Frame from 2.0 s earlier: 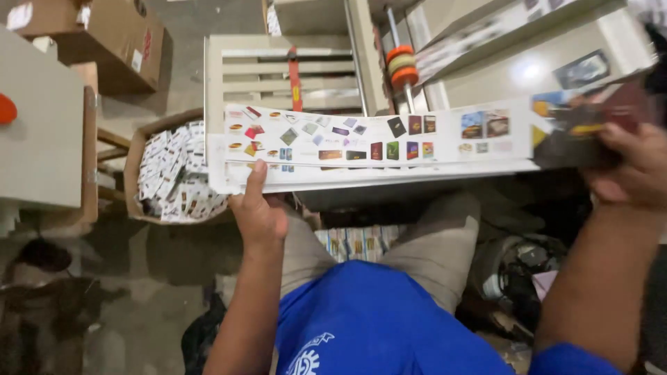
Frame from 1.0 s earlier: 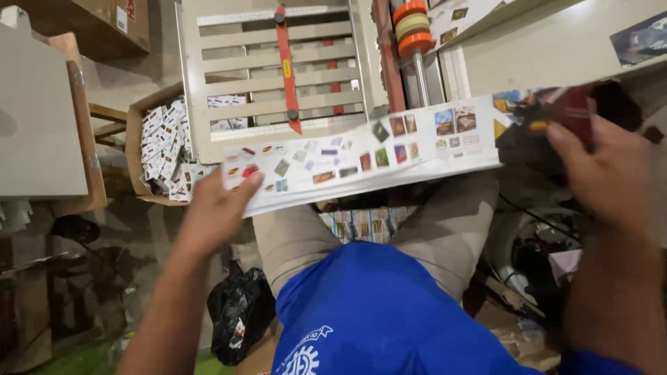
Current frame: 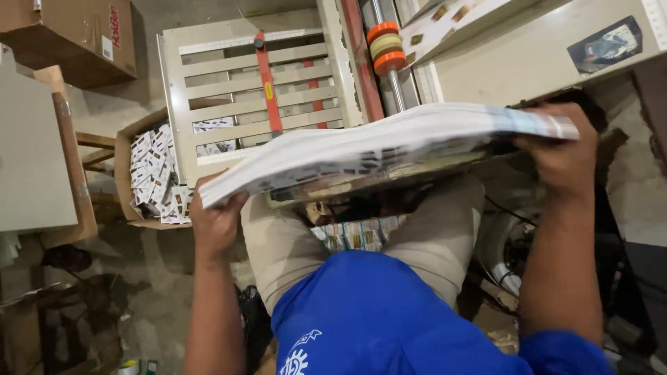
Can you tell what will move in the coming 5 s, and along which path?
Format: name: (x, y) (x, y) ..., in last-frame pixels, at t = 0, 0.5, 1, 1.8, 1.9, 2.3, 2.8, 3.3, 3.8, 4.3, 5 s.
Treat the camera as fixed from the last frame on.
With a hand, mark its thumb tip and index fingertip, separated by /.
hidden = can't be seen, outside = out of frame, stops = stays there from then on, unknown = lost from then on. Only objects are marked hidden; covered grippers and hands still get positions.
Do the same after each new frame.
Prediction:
stack of long printed paper strips: (391, 146) (397, 144) (393, 138) (405, 136) (412, 156) (416, 148) (409, 159) (403, 154) (429, 191) (401, 134) (404, 146)
left hand: (247, 195)/(229, 176) (253, 198)/(237, 169) (248, 198)/(223, 154) (238, 204)/(243, 175) (225, 198)/(242, 178) (219, 188)/(210, 158) (268, 192)/(246, 161) (229, 187)/(229, 205) (221, 252)/(223, 217) (257, 186)/(237, 165) (262, 188)/(240, 176)
right hand: (515, 145)/(537, 120) (530, 149)/(553, 114) (526, 151)/(553, 109) (567, 141)/(559, 114) (574, 142)/(557, 125) (606, 138)/(595, 118) (520, 137)/(543, 113) (562, 129)/(569, 131) (622, 172)/(627, 144) (538, 132)/(560, 107) (536, 150)/(563, 121)

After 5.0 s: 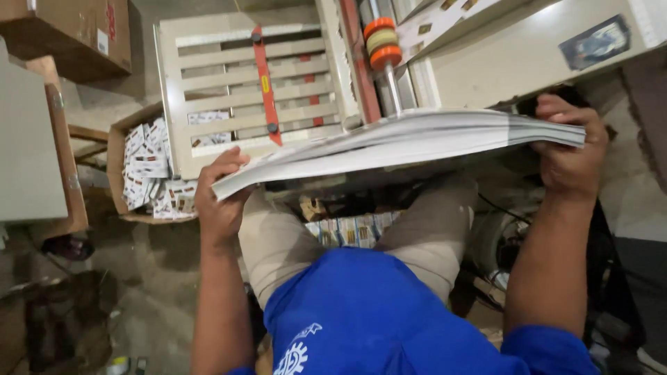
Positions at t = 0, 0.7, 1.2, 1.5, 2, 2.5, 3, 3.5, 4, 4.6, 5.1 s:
stack of long printed paper strips: (401, 141) (394, 141) (387, 150) (390, 149) (387, 149) (385, 147) (386, 162) (384, 163) (377, 163) (391, 162) (381, 164)
left hand: (260, 182)/(239, 169) (254, 189)/(229, 156) (254, 193)/(225, 148) (250, 187)/(228, 160) (254, 186)/(232, 162) (246, 190)/(222, 156) (228, 203)/(228, 188) (239, 196)/(242, 190) (221, 201)/(250, 199) (239, 204)/(263, 205) (235, 205)/(261, 200)
right hand: (530, 146)/(555, 117) (530, 144)/(550, 106) (514, 147)/(539, 107) (519, 138)/(557, 101) (518, 144)/(578, 90) (533, 141)/(547, 103) (545, 149)/(548, 125) (532, 154)/(496, 161) (498, 157)/(484, 166) (505, 161)/(497, 164) (502, 158)/(475, 165)

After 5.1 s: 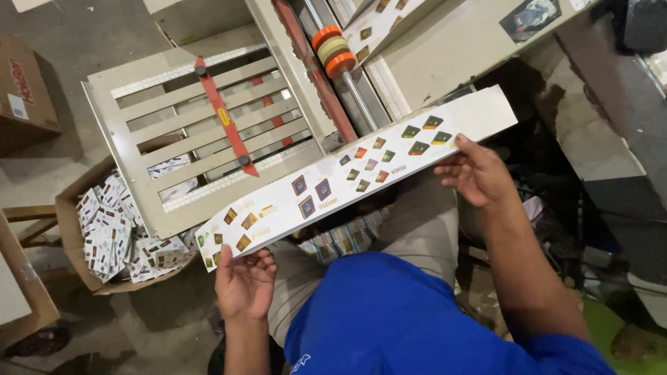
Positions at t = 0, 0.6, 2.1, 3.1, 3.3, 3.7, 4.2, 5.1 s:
stack of long printed paper strips: (357, 172) (378, 164) (373, 166) (330, 165) (330, 165) (335, 173) (325, 169) (324, 167)
left hand: (222, 251)/(248, 238) (227, 250)/(251, 241) (300, 207)/(288, 192) (269, 205)/(241, 179) (263, 209)/(242, 194) (265, 214)/(245, 189) (241, 210)/(240, 205) (239, 208)/(237, 195)
right hand: (468, 138)/(445, 149) (438, 157)/(435, 164) (487, 131)/(477, 127) (406, 148)/(416, 119) (411, 145)/(419, 119) (413, 149)/(419, 123) (400, 124)/(397, 101) (615, 1)/outside

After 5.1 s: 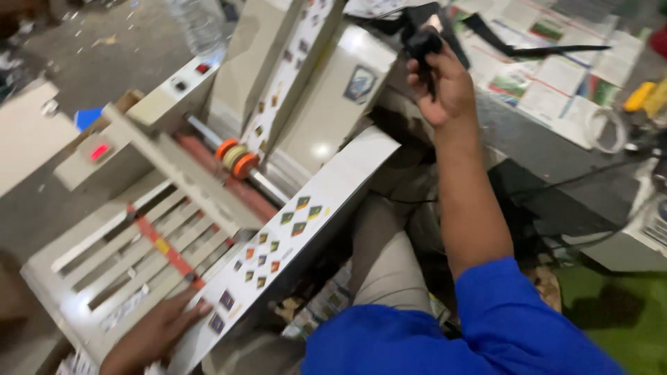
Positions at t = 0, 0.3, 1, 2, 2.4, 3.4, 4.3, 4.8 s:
stack of long printed paper strips: (279, 240) (283, 242) (296, 238) stops
small black cloth: (424, 47) (291, 78) (242, 149) stops
left hand: (205, 305)/(204, 293) (207, 302)/(210, 292) (218, 303)/(218, 299) (217, 298)/(218, 299) stops
right hand: (438, 56)/(431, 34) (327, 47)/(312, 51) (257, 147)/(250, 142) stops

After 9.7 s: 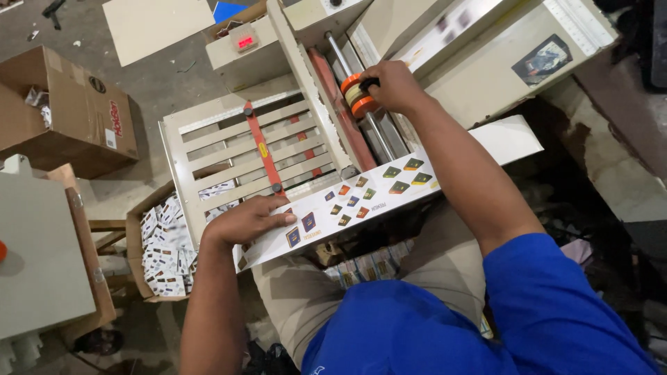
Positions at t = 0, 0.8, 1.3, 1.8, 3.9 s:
stack of long printed paper strips: (382, 189) (381, 187) (372, 187) (376, 184) outside
small black cloth: (369, 83) (369, 74) outside hidden hidden
left hand: (291, 218)/(290, 218) (291, 219)/(291, 217) (291, 216)/(293, 212) (292, 218)/(285, 226) outside
right hand: (379, 89)/(365, 77) (377, 82)/(361, 67) outside (543, 180)/(534, 177) outside

